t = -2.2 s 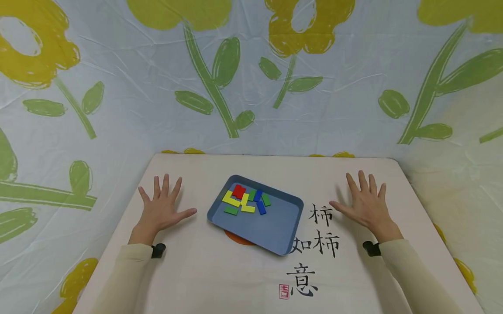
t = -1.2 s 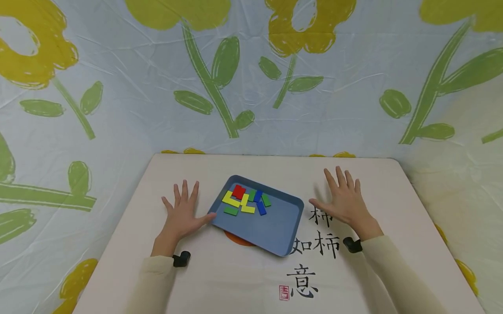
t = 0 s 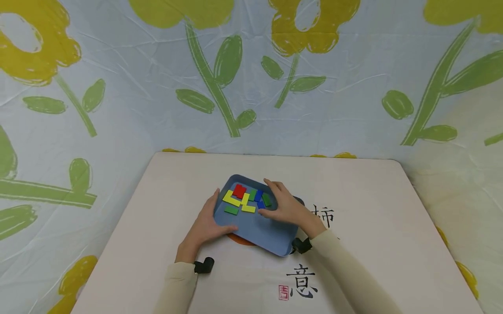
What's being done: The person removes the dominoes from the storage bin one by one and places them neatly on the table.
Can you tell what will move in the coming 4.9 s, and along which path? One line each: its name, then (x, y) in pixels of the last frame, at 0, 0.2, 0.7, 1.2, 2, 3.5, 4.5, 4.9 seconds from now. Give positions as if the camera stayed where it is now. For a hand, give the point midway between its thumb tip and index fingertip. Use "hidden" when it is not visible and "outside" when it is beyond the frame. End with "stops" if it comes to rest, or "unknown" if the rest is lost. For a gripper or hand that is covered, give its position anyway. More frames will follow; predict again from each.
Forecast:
blue domino: (261, 205) (261, 205) (261, 206) (262, 207) (263, 209) (308, 192) (314, 192) (314, 193)
right hand: (262, 195) (262, 196) (259, 205) (260, 209) (262, 211) (309, 194) (315, 194) (315, 194)

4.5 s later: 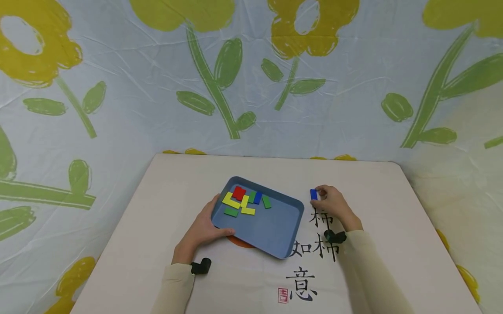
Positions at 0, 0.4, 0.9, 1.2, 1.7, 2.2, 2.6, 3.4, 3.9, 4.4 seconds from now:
green domino: (266, 201) (266, 201) (266, 201) (266, 201) (266, 201) (266, 201) (266, 201) (265, 205) (267, 204) (282, 194)
right hand: (315, 196) (315, 196) (315, 195) (314, 192) (295, 187) (270, 199) (266, 205) (264, 206) (265, 207) (281, 196)

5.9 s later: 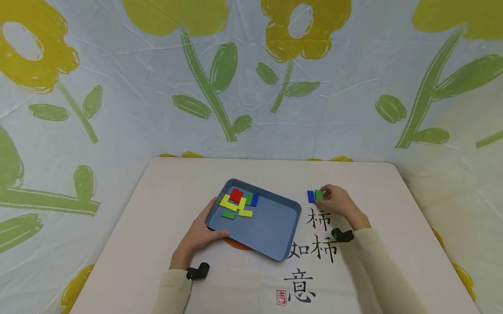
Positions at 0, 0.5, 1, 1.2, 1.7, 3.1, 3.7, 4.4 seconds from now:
right hand: (320, 197) (319, 198) (319, 198) (320, 196) (301, 186) (243, 218) (240, 220) (247, 215)

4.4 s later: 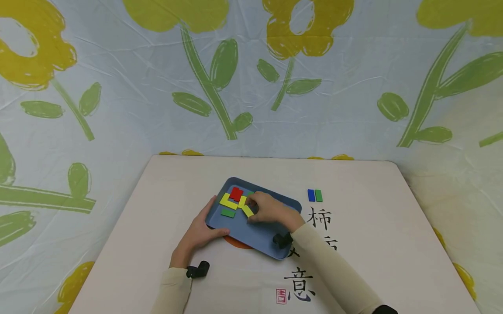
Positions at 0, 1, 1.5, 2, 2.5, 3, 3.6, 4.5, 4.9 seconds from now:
yellow domino: (248, 211) (299, 184) (319, 189) (326, 194) stops
right hand: (247, 213) (300, 186) (320, 191) (327, 197) (328, 197) (327, 197) (310, 186) (263, 195) (256, 202)

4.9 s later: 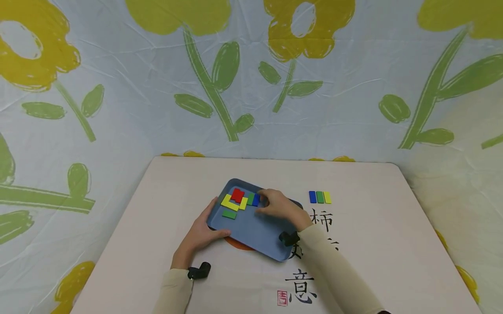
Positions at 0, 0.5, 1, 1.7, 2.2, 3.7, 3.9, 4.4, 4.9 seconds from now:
blue domino: (256, 200) (254, 202) (253, 204) (256, 203) (284, 190) (335, 196) stops
right hand: (257, 204) (252, 205) (252, 206) (256, 205) (285, 193) (336, 199) (336, 199) (337, 199) (328, 189)

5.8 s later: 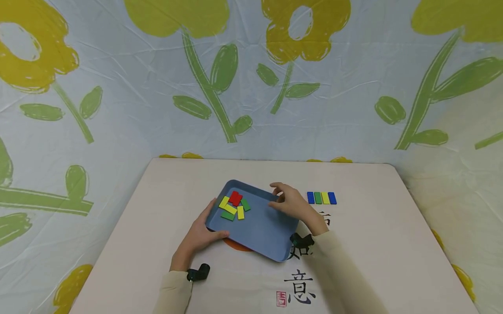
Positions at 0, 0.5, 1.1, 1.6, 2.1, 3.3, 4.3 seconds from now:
green domino: (245, 204) (245, 204) (245, 204) (246, 205) (247, 205) (274, 194) (327, 190)
right hand: (270, 195) (255, 206) (245, 207) (244, 207) (245, 207) (273, 196) (328, 192)

